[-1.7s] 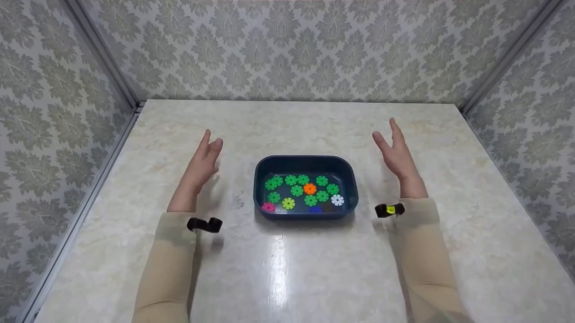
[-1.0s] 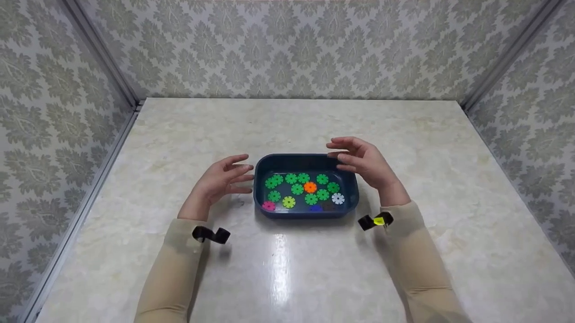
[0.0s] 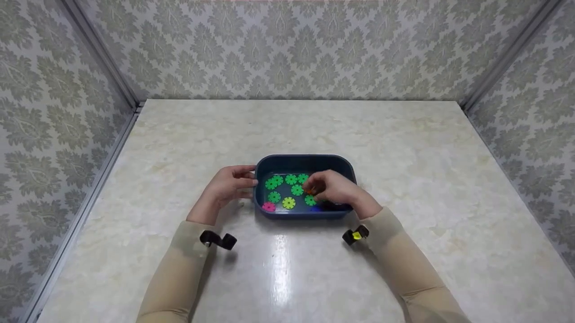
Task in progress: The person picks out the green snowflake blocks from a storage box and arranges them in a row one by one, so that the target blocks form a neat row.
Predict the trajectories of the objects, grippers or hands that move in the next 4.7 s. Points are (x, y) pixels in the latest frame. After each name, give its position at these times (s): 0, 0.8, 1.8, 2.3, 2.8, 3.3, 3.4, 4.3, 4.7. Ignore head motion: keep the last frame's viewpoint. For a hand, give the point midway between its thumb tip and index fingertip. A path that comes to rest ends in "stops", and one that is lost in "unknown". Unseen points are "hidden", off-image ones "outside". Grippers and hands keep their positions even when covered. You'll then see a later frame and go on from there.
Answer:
green snowflake block: (311, 200) (312, 200) (314, 181) (343, 154) (359, 158) (359, 164) stops
right hand: (304, 193) (306, 198) (311, 178) (339, 151) (357, 154) (357, 159) (357, 159) (357, 153) (350, 145)

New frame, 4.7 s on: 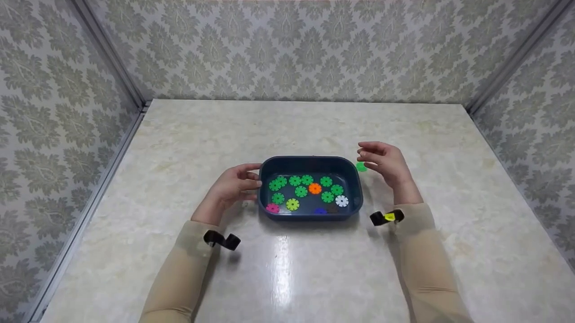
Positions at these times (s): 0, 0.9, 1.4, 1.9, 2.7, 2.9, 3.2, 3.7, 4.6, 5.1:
green snowflake block: (301, 191) (301, 191) (301, 191) (304, 196) (305, 202) (304, 202) (304, 201) (304, 194) (343, 160) (368, 153)
right hand: (355, 147) (311, 165) (297, 184) (298, 193) (300, 199) (299, 199) (298, 199) (299, 192) (338, 158) (364, 151)

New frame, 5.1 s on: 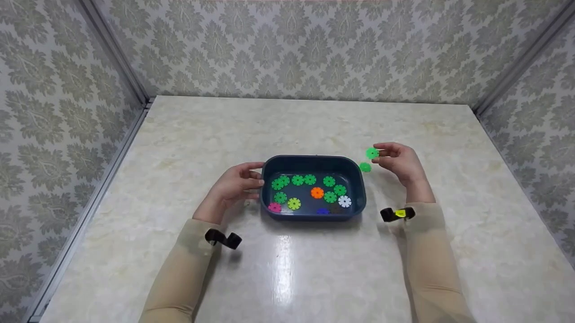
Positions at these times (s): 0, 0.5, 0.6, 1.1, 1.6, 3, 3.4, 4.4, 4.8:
green snowflake block: (372, 153) (379, 165) (379, 165) (377, 167) (376, 167) hidden (376, 168) stops
right hand: (368, 152) (375, 161) (376, 162) (373, 164) (375, 162) (338, 159) (321, 176) (324, 193) (317, 188)

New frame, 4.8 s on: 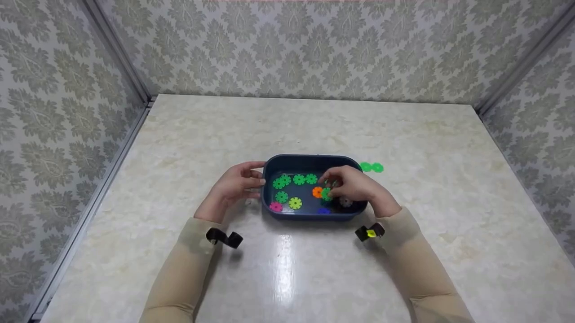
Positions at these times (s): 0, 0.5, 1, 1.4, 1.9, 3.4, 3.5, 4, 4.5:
green snowflake block: (327, 194) (332, 183) (351, 163) (370, 152) (386, 158) (389, 168) stops
right hand: (318, 188) (325, 178) (346, 157) (366, 147) (384, 153) (388, 162) (388, 161) (379, 150) (357, 151)

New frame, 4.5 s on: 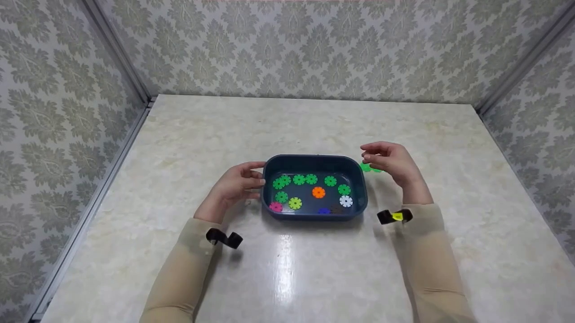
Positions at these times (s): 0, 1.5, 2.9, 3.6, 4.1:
green snowflake block: (331, 181) (327, 188) (332, 171) (369, 153) (394, 153)
right hand: (357, 151) (321, 187) (329, 169) (365, 152) (390, 150)

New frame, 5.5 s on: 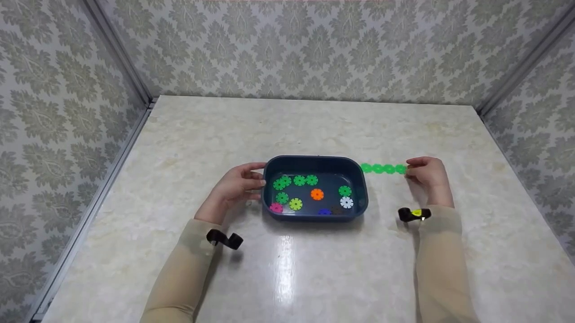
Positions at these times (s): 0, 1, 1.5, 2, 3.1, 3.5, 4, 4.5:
green snowflake block: (345, 191) (345, 191) (345, 191) (343, 193) (341, 179) (350, 176) (367, 165) (383, 158)
right hand: (400, 164) (353, 158) (329, 181) (336, 185) (333, 174) (343, 170) (363, 160) (379, 155)

